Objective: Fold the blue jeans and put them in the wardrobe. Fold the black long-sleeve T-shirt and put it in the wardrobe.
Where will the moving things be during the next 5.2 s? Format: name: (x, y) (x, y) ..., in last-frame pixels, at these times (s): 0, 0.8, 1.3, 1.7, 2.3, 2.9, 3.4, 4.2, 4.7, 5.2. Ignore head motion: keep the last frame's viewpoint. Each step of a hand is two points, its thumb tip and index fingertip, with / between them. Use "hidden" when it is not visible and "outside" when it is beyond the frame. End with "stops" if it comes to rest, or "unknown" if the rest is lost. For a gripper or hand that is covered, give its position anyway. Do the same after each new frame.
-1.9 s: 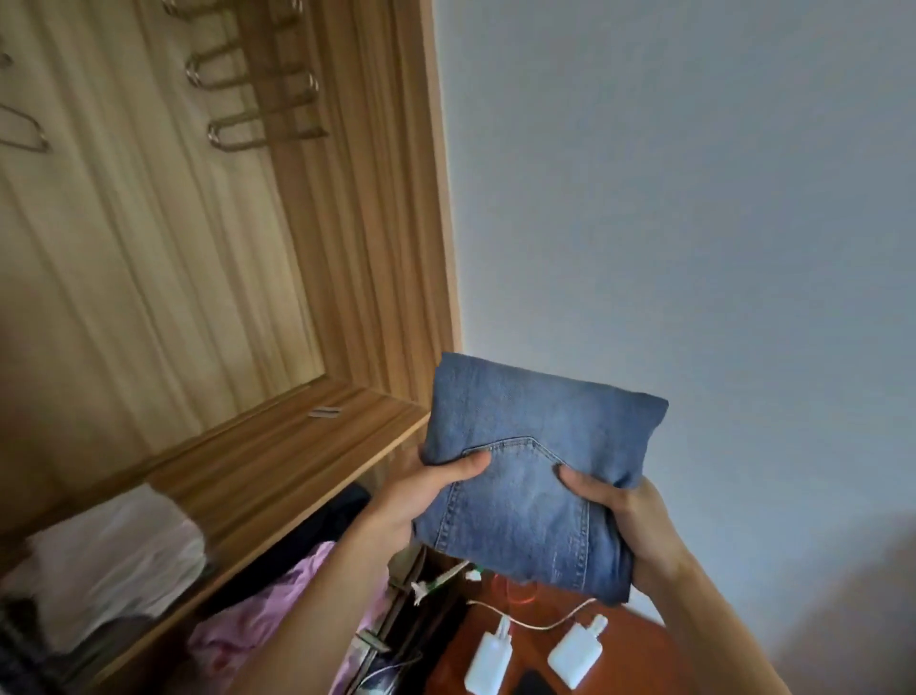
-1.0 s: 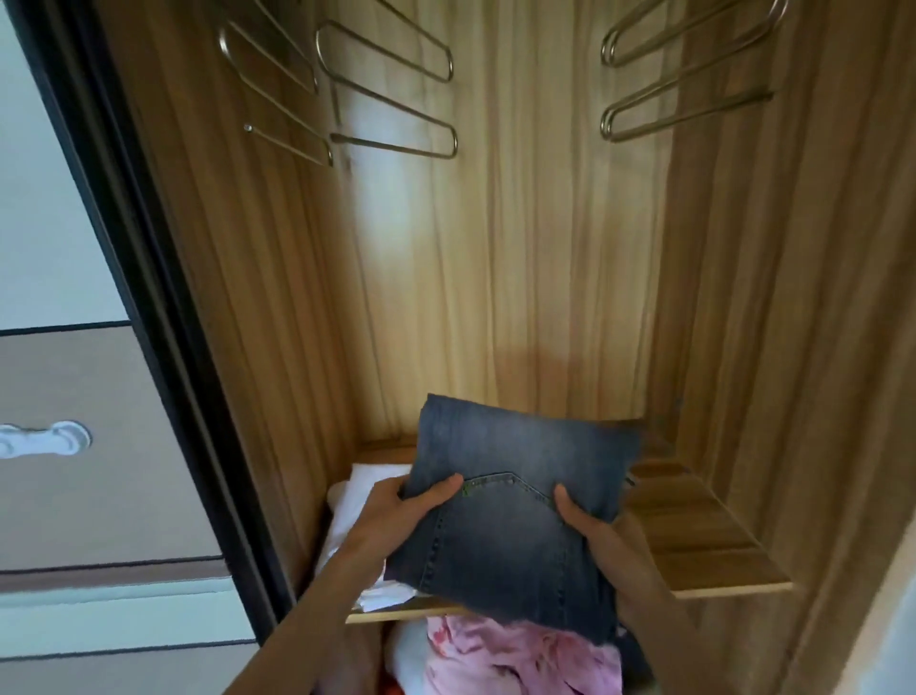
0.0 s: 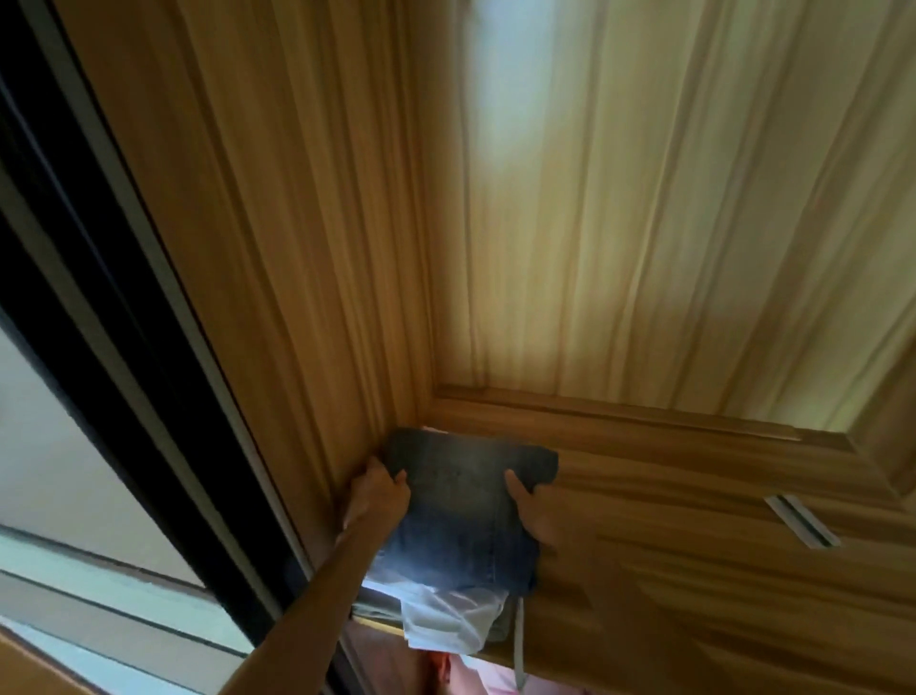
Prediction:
folded blue jeans: (462, 509) (459, 515) (451, 524) (451, 524) hidden hidden hidden hidden hidden hidden
left hand: (402, 470)/(377, 468) (451, 506)/(430, 470) (390, 629)/(384, 604) outside unknown
right hand: (509, 460)/(510, 502) (502, 483)/(525, 492) (466, 595)/(468, 601) outside outside unknown

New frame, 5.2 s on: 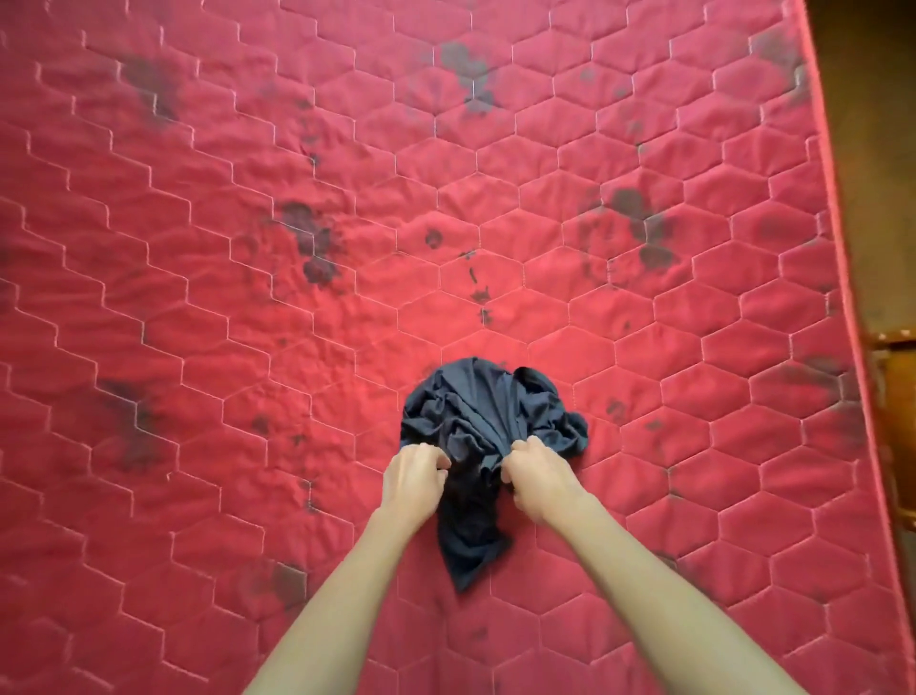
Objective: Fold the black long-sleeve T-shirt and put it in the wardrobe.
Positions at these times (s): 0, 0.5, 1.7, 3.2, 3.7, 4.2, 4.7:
black long-sleeve T-shirt: (479, 437) (484, 473) hidden hidden hidden hidden (401, 687)
left hand: (440, 472)/(448, 463) (360, 415)/(376, 390) unknown
right hand: (525, 479)/(512, 470) (547, 387)/(558, 414) unknown

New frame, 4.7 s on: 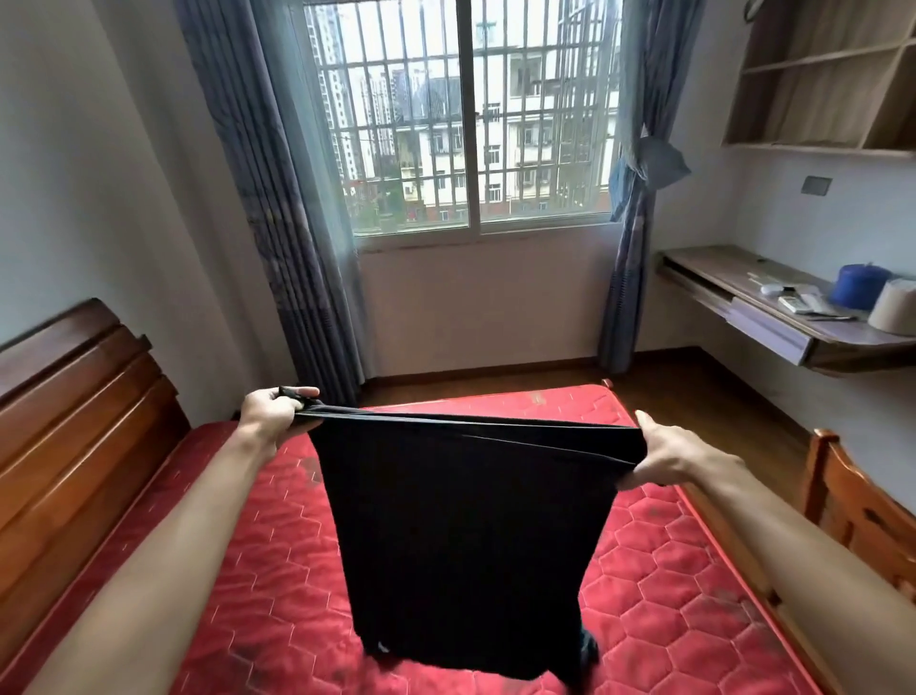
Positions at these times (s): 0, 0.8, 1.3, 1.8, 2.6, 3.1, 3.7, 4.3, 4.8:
black long-sleeve T-shirt: (465, 545) (469, 496) (429, 352) (422, 356) (467, 627) (475, 683) outside outside outside
left hand: (296, 413)/(316, 400) (308, 398)/(322, 382) (283, 232)/(290, 215) (272, 329)/(280, 314) outside outside outside outside outside
right hand: (619, 490)/(640, 425) (619, 390)/(608, 386) (565, 235)/(563, 235) (562, 317)/(554, 312) outside outside outside outside outside

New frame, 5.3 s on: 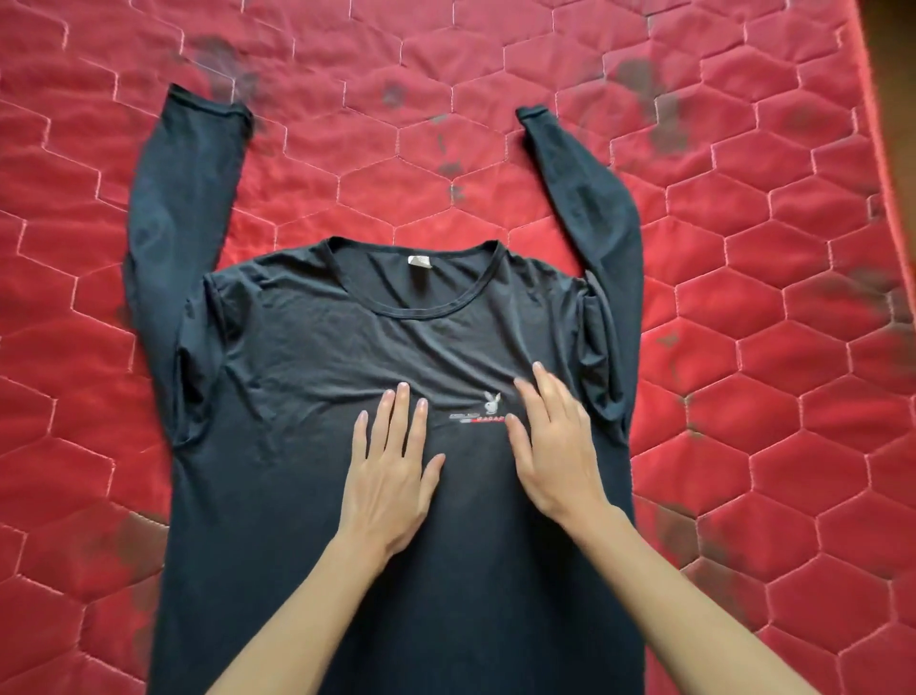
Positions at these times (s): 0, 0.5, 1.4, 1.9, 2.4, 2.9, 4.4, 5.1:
black long-sleeve T-shirt: (408, 509) (412, 489) (568, 445) (583, 395) (672, 374) (694, 377) (424, 492) (413, 499)
left hand: (434, 456)/(412, 406) (610, 354)/(584, 337) (628, 364)/(592, 325) (848, 442)/(852, 406) outside outside (369, 285)/(391, 299) (252, 358)/(260, 374)
right hand: (516, 418)/(523, 381) (604, 275)/(635, 257) outside outside outside outside (479, 454)/(457, 391) (588, 461)/(612, 427)

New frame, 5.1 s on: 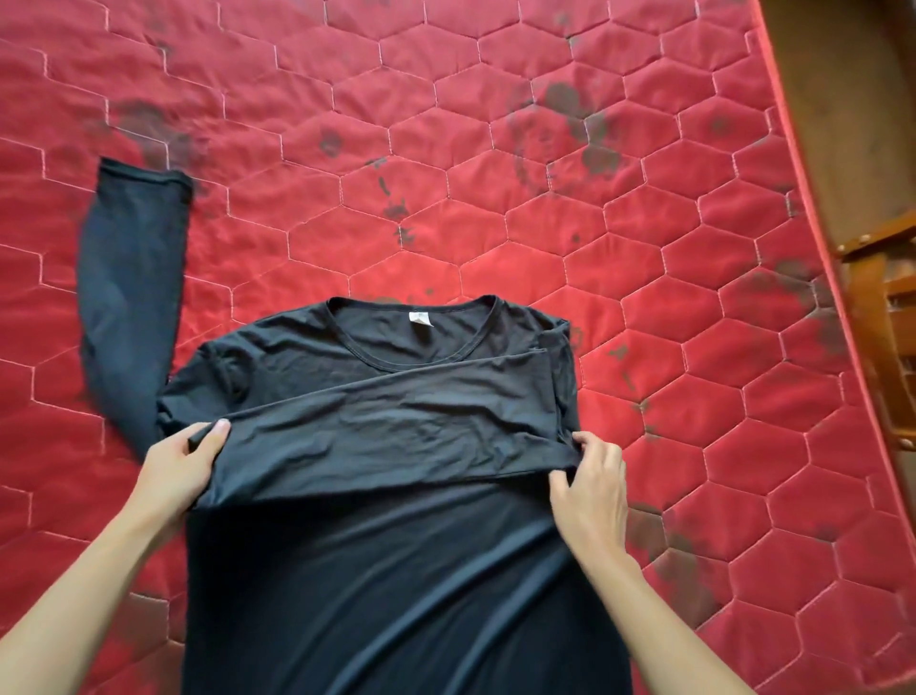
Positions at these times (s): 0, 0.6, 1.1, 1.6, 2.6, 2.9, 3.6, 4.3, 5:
black long-sleeve T-shirt: (401, 530) (402, 520) (407, 520) (405, 522) (168, 529) outside (8, 563) (396, 519) (397, 532)
left hand: (225, 424)/(234, 437) (229, 418)/(227, 430) (220, 419)/(218, 429) (169, 406)/(159, 423) outside outside outside (272, 515)/(264, 437) (172, 550)/(163, 500)
right hand: (558, 477)/(577, 442) (605, 470)/(619, 439) (529, 404)/(543, 373) (548, 368)/(561, 350) outside outside outside (580, 405)/(561, 394) (569, 430)/(566, 425)

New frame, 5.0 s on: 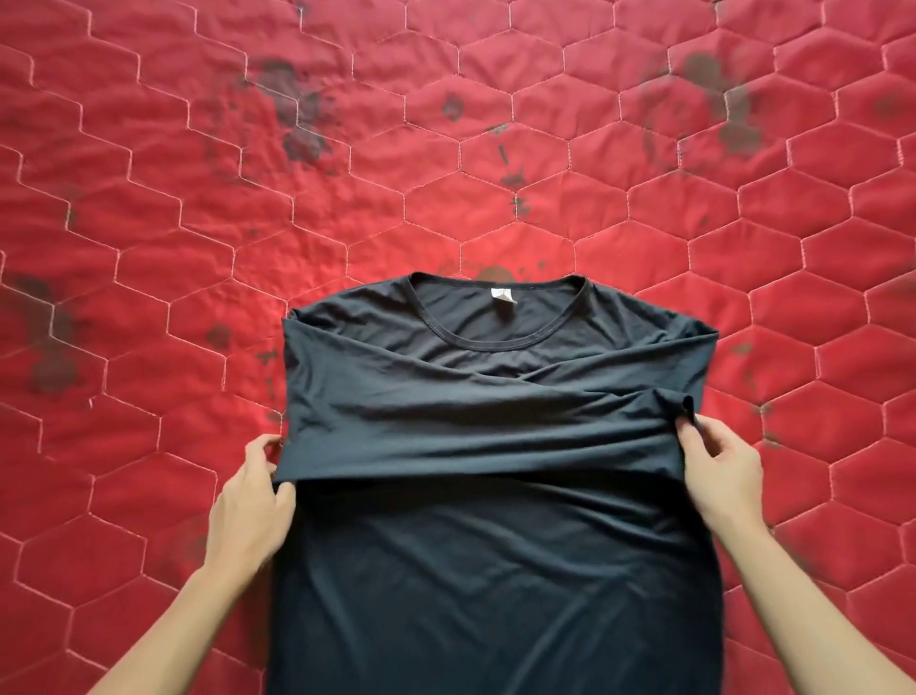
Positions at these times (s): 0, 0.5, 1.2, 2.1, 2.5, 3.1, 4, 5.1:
black long-sleeve T-shirt: (494, 502) (490, 541) (490, 593) outside (510, 561) (494, 437) (498, 441) (395, 476)
left hand: (280, 487)/(274, 439) (331, 574)/(323, 565) outside outside (245, 514)/(246, 505) (329, 352)/(296, 333) (335, 505)/(331, 501) (278, 463)/(318, 467)
right hand: (683, 422)/(677, 418) (647, 586)/(678, 576) outside outside (806, 587)/(799, 595) (663, 418)/(703, 421) (661, 538)/(664, 545) (309, 544)/(331, 441)

